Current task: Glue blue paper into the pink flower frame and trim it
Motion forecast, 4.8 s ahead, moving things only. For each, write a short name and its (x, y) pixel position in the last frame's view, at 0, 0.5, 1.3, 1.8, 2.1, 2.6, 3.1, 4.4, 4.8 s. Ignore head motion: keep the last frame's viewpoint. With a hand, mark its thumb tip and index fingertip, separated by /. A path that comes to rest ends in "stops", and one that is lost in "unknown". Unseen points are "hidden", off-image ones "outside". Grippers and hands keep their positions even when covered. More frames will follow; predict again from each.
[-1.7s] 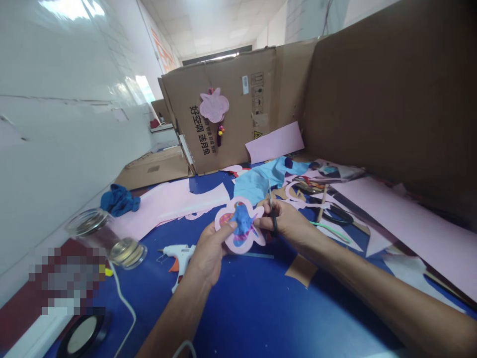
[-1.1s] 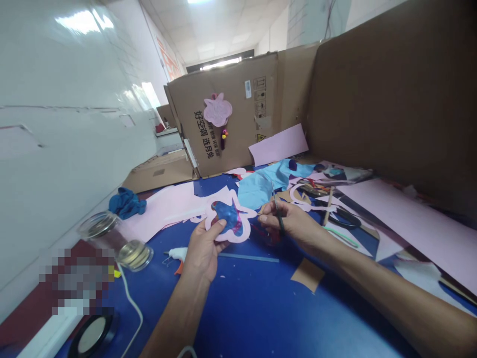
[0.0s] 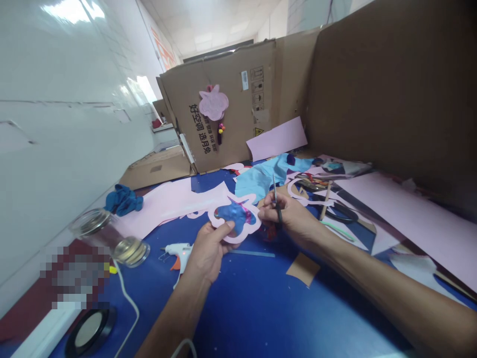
pink flower frame with blue insert: (234, 218) (216, 209) (196, 205) (198, 208) (200, 207) stops
black-handled scissors: (277, 203) (263, 213) (238, 246) stops
left hand: (237, 220)/(230, 223) (222, 213)/(217, 214) (204, 209)/(196, 207) (207, 210)/(200, 209) (209, 210)/(201, 209) (210, 210)/(203, 210) stops
right hand: (256, 214)/(267, 204) (251, 232)/(250, 217) (220, 270)/(230, 264) (217, 264)/(228, 266) (217, 261)/(227, 265) (218, 259)/(228, 264) (219, 258)/(228, 264) stops

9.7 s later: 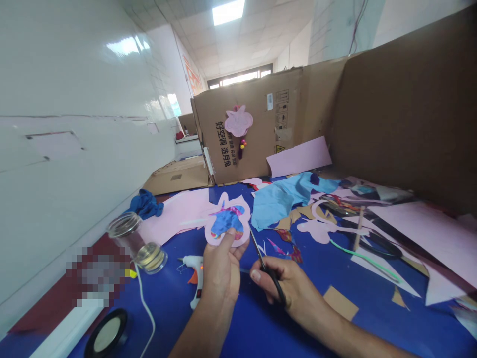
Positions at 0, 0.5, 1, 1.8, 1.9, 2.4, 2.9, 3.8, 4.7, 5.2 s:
pink flower frame with blue insert: (227, 222) (224, 220) (255, 237) (268, 225) (267, 225) (259, 225) (230, 213) (236, 215) stops
black-handled scissors: (263, 266) (263, 262) (301, 219) (305, 223) (305, 223) (298, 224) (277, 272) (271, 273) stops
left hand: (238, 227)/(228, 227) (234, 225)/(225, 225) (255, 234)/(250, 239) (281, 253)/(274, 246) (278, 252)/(273, 246) (256, 230)/(254, 230) (230, 220)/(226, 218) (235, 222)/(232, 220) stops
right hand: (248, 270)/(255, 286) (246, 277)/(251, 283) (279, 230)/(280, 224) (282, 232)/(288, 230) (282, 232)/(290, 232) (276, 233)/(280, 231) (267, 292)/(263, 284) (261, 290)/(262, 292) stops

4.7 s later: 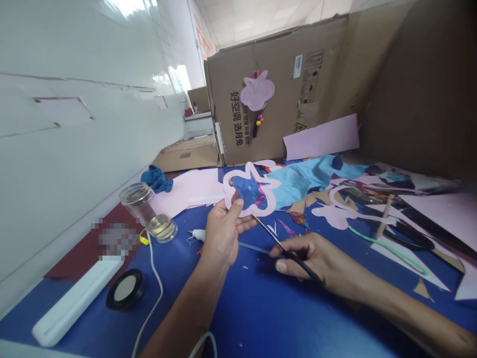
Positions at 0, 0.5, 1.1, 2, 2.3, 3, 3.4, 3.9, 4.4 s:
pink flower frame with blue insert: (250, 191) (250, 192) (247, 190) (274, 204) (274, 204) (265, 201) (274, 208) (267, 205) (259, 205)
black-handled scissors: (284, 251) (284, 250) (282, 255) (317, 216) (317, 215) (319, 214) (316, 216) (320, 215) (312, 211)
left hand: (247, 198)/(244, 196) (248, 198)/(244, 196) (245, 198)/(241, 196) (278, 213)/(266, 211) (274, 211)/(265, 208) (266, 205)/(259, 205) (275, 211)/(268, 208) (268, 209)/(260, 209) (264, 206)/(257, 205)
right hand: (273, 266)/(272, 267) (273, 267)/(274, 269) (273, 274)/(273, 271) (289, 216)/(305, 215) (290, 218)/(304, 214) (292, 220)/(308, 213) (288, 223)/(306, 216) (293, 218)/(305, 212) (289, 219)/(292, 216)

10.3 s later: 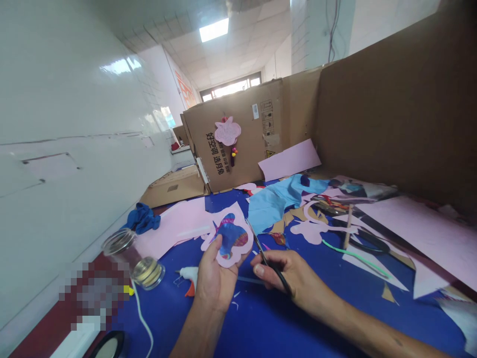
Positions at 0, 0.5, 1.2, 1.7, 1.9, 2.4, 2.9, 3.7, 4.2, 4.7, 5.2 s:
pink flower frame with blue insert: (230, 236) (229, 235) (228, 234) (227, 235) (226, 236) (225, 235) (245, 248) (240, 238) (228, 232) (232, 235) (239, 241)
black-handled scissors: (265, 259) (265, 258) (265, 261) (265, 264) (265, 265) (265, 262) (283, 233) (286, 234) (271, 286) (270, 294) (271, 293)
left hand: (224, 235)/(228, 226) (223, 234)/(226, 226) (221, 233)/(227, 227) (220, 233)/(225, 227) (219, 232)/(224, 227) (218, 231)/(223, 225) (241, 241)/(245, 241) (241, 239)/(241, 238) (223, 230)/(226, 231) (226, 232)/(228, 234) (232, 238)/(236, 238)
right hand: (252, 270)/(255, 277) (251, 271)/(257, 278) (251, 274)/(256, 281) (251, 276)/(257, 285) (250, 277)/(256, 285) (249, 273)/(258, 284) (268, 238)/(272, 249) (269, 245)/(269, 235) (269, 317)/(260, 288) (265, 323)/(269, 317) (265, 323)/(267, 318)

